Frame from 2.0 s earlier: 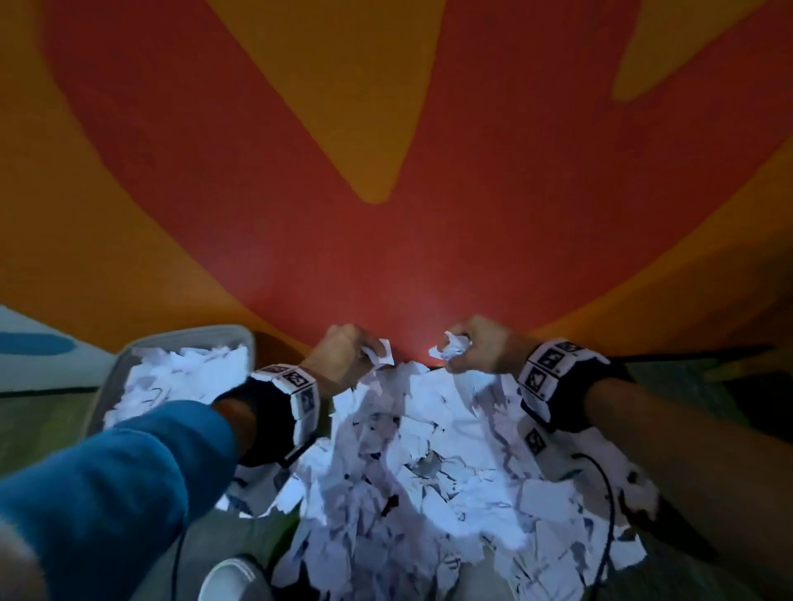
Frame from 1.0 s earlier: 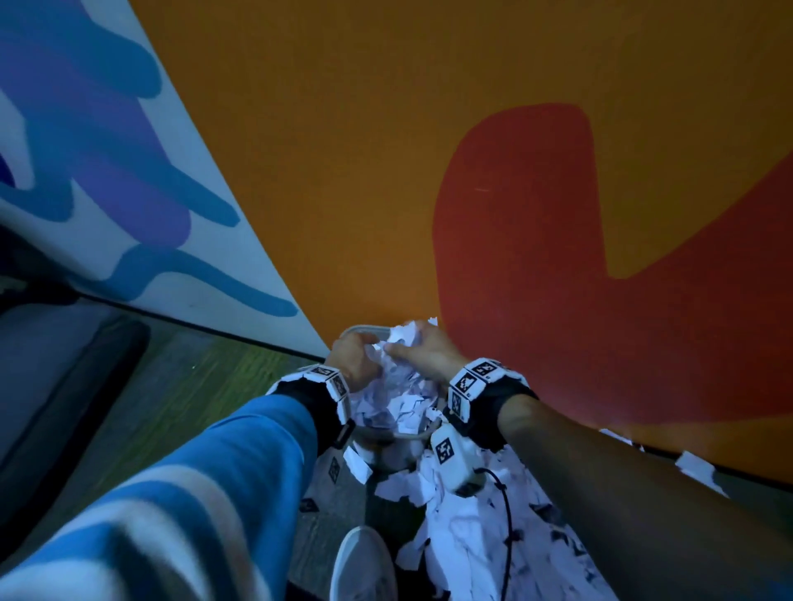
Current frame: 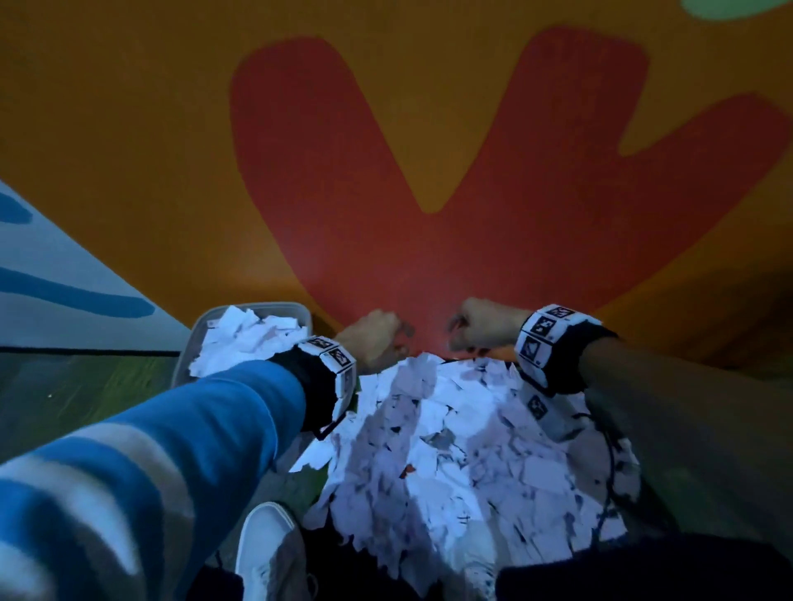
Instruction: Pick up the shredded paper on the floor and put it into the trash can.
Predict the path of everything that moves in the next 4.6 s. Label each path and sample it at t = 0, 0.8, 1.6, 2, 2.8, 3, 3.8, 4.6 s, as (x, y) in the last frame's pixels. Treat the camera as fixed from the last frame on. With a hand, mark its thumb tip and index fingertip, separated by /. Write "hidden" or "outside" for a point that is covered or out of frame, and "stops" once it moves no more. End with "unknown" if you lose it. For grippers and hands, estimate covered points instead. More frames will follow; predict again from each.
handful of white paper scraps: hidden (421, 381) (436, 341) (355, 289) (220, 316) (223, 318) hidden hidden
handful of white paper scraps: hidden (481, 382) (474, 351) (439, 308) (246, 326) (253, 334) hidden hidden
left hand: (407, 347)/(411, 338) (439, 388)/(403, 358) (422, 350)/(418, 349) (338, 297)/(329, 299) (230, 346)/(224, 318) (223, 348)/(222, 326) (254, 398)/(259, 355) (237, 372)/(251, 334)
right hand: (450, 346)/(453, 341) (462, 390)/(486, 363) (477, 365)/(483, 346) (438, 319)/(447, 292) (238, 341)/(248, 320) (262, 348)/(257, 323) (278, 385)/(278, 362) (276, 350)/(267, 341)

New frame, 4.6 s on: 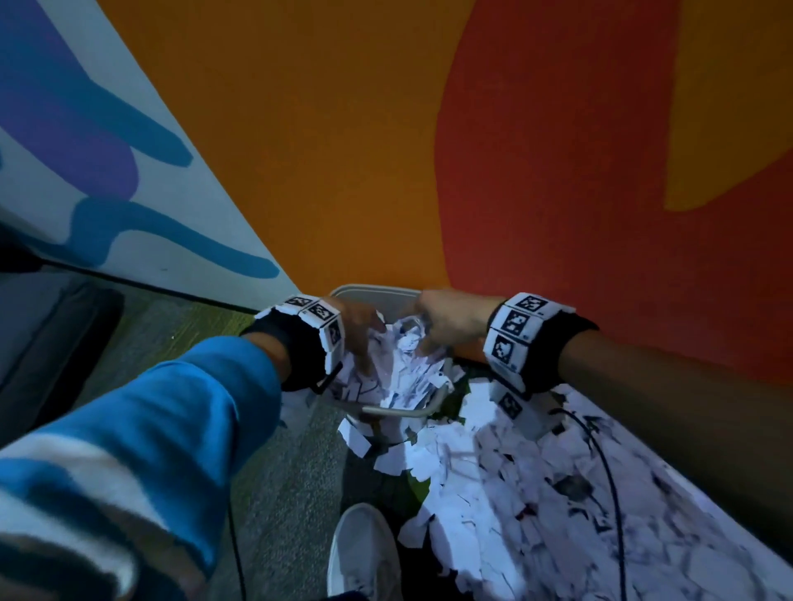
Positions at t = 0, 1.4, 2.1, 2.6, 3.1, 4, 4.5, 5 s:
handful of white paper scraps: hidden (647, 487) (633, 386) (390, 308) (352, 335) hidden hidden hidden
handful of white paper scraps: hidden (681, 503) (723, 390) (464, 291) (380, 327) hidden hidden hidden
handful of white paper scraps: hidden hidden hidden hidden hidden hidden (599, 429) (550, 441)
left hand: (370, 365)/(383, 322) (642, 511)/(651, 475) (630, 368)/(633, 360) (372, 306)/(371, 293) (359, 320)/(354, 319) (535, 404)/(546, 406) (525, 450)/(462, 407) (508, 451)/(508, 428)
right hand: (420, 351)/(411, 338) (674, 524)/(675, 488) (742, 415)/(745, 397) (476, 311)/(485, 288) (373, 351)/(383, 325) (593, 402)/(593, 399) (592, 438)/(622, 411) (566, 454)/(554, 427)

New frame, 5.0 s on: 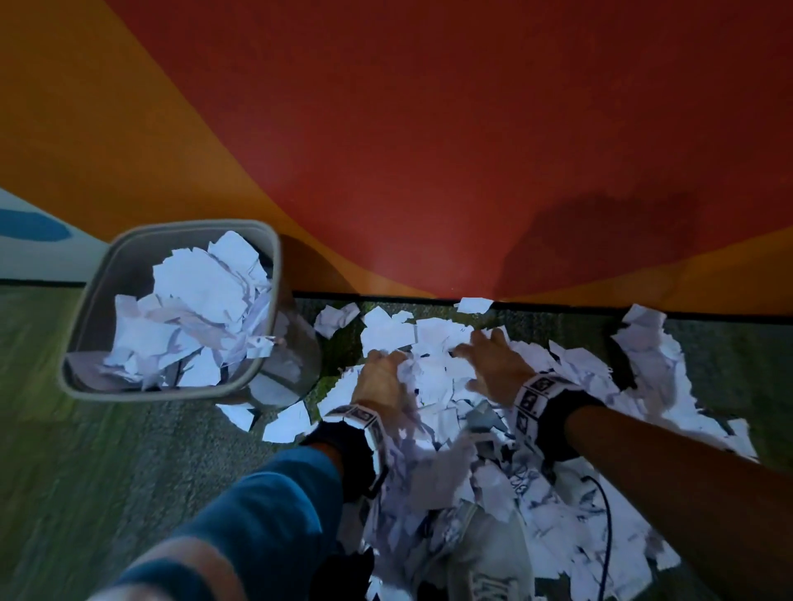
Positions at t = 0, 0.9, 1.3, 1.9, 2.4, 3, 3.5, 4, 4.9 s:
handful of white paper scraps: (409, 373) (98, 204) (88, 279) (106, 304) hidden hidden hidden hidden hidden
handful of white paper scraps: (456, 369) (229, 208) (181, 254) (171, 290) hidden hidden hidden hidden hidden
handful of white paper scraps: hidden hidden hidden hidden hidden hidden hidden (569, 404) (513, 315)
handful of white paper scraps: hidden hidden hidden hidden hidden hidden hidden (608, 450) (656, 367)
left hand: (404, 392)/(406, 366) (109, 235)/(113, 199) (110, 285)/(115, 260) (106, 296)/(117, 249) (194, 369)/(216, 320) (210, 262)/(231, 221) (523, 407)/(514, 361) (569, 496)/(601, 408) (509, 332)/(500, 285)
right hand: (471, 381)/(460, 353) (214, 217)/(196, 188) (141, 271)/(190, 237) (185, 280)/(200, 248) (251, 346)/(250, 318) (253, 293)/(257, 243) (606, 452)/(598, 407) (587, 491)/(617, 413) (675, 356)/(748, 379)

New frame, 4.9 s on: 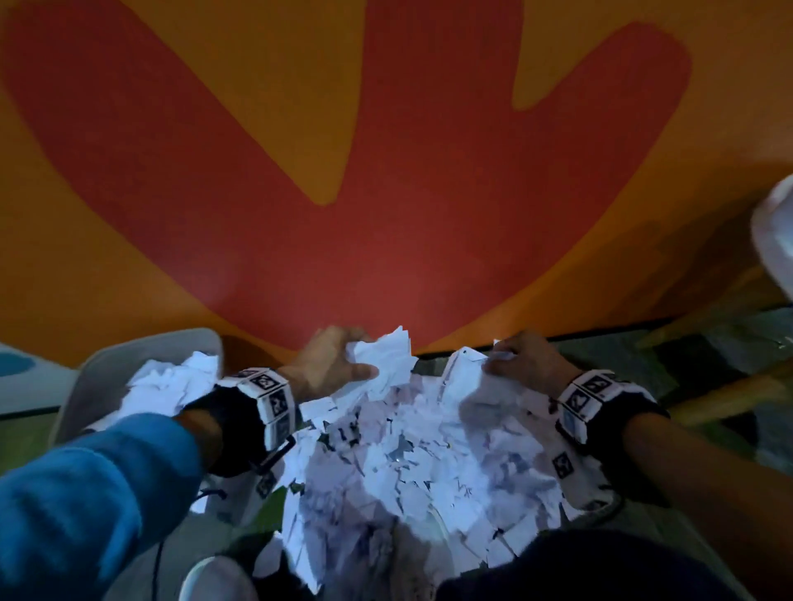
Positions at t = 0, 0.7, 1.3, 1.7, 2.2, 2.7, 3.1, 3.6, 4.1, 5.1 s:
handful of white paper scraps: (383, 359) (109, 363) (90, 405) (129, 408) hidden hidden hidden hidden hidden hidden
handful of white paper scraps: (477, 375) (176, 340) (164, 380) (159, 395) hidden hidden hidden hidden hidden hidden
left hand: (378, 369)/(373, 342) (103, 366)/(82, 345) (51, 414)/(85, 385) (138, 444)/(152, 395) (176, 435)/(184, 411) (155, 421)/(168, 390) (136, 404)/(151, 378) (71, 397)/(86, 377) (199, 389)/(203, 372) (426, 425)/(416, 372)
right hand: (486, 366)/(515, 369) (166, 315)/(184, 323) (137, 394)/(161, 356) (167, 420)/(189, 392) (212, 434)/(202, 407) (167, 397)/(167, 388) (198, 419)/(223, 417) (152, 393)/(172, 395) (228, 376)/(244, 373) (434, 403)/(462, 372)

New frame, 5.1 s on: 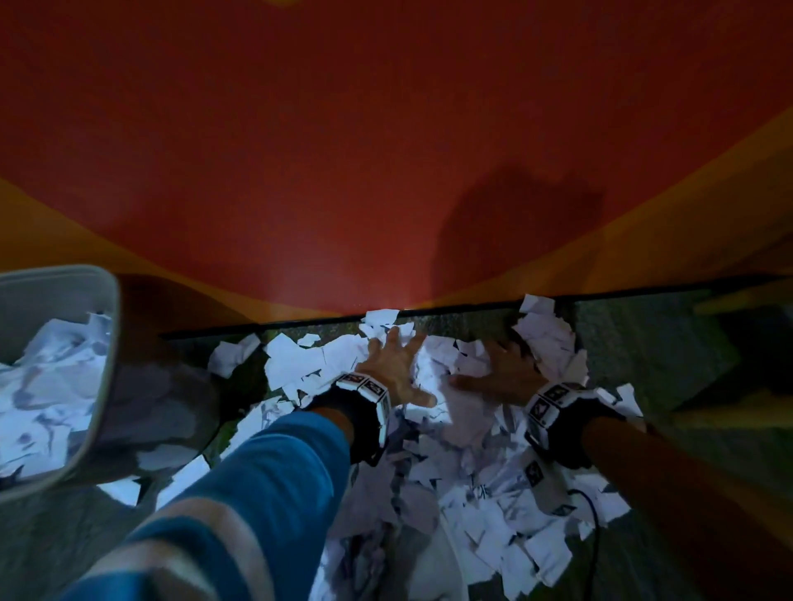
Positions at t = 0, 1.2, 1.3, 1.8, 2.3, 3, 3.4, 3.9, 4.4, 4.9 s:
handful of white paper scraps: (419, 363) outside outside outside hidden hidden hidden hidden hidden hidden
handful of white paper scraps: (468, 366) (193, 234) (25, 245) outside hidden hidden hidden hidden hidden hidden
handful of white paper scraps: hidden hidden hidden hidden hidden hidden (481, 409) (484, 419) (342, 348) outside
handful of white paper scraps: hidden hidden hidden hidden hidden hidden (528, 427) (543, 410) (493, 333) outside
left hand: (432, 402)/(421, 331) outside outside outside outside (481, 412)/(471, 369) (510, 499)/(505, 415) (480, 423)/(478, 400) (350, 335)/(339, 298) outside
right hand: (445, 375)/(479, 332) (204, 295)/(187, 226) (42, 313)/(32, 239) outside outside (548, 437)/(553, 386) (492, 453)/(526, 398) (539, 414)/(542, 412) (500, 334)/(508, 322) outside

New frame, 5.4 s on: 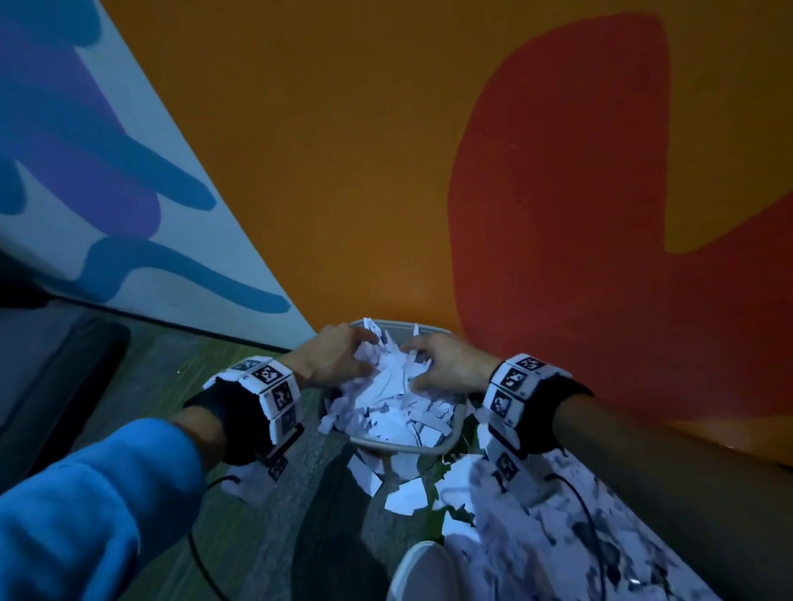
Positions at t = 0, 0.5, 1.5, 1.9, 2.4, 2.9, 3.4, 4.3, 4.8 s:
handful of white paper scraps: (374, 362) (385, 387) hidden hidden hidden hidden hidden hidden hidden
handful of white paper scraps: (410, 364) (407, 386) hidden hidden hidden hidden hidden hidden hidden
handful of white paper scraps: hidden hidden hidden hidden (740, 582) (734, 592) (742, 530) (377, 335) (378, 383)
handful of white paper scraps: hidden hidden hidden hidden outside outside outside (414, 348) (424, 386)
left hand: (374, 364)/(377, 339) (385, 420)/(387, 383) (550, 452)/(541, 411) (638, 558)/(614, 507) outside/(749, 552) outside/(744, 593) (734, 527)/(747, 516) (377, 362)/(370, 352) (391, 343)/(381, 330)
right hand: (409, 386)/(402, 350) (415, 416)/(423, 393) (610, 527)/(591, 473) outside/(717, 598) outside outside outside (423, 368)/(424, 370) (441, 369)/(436, 358)

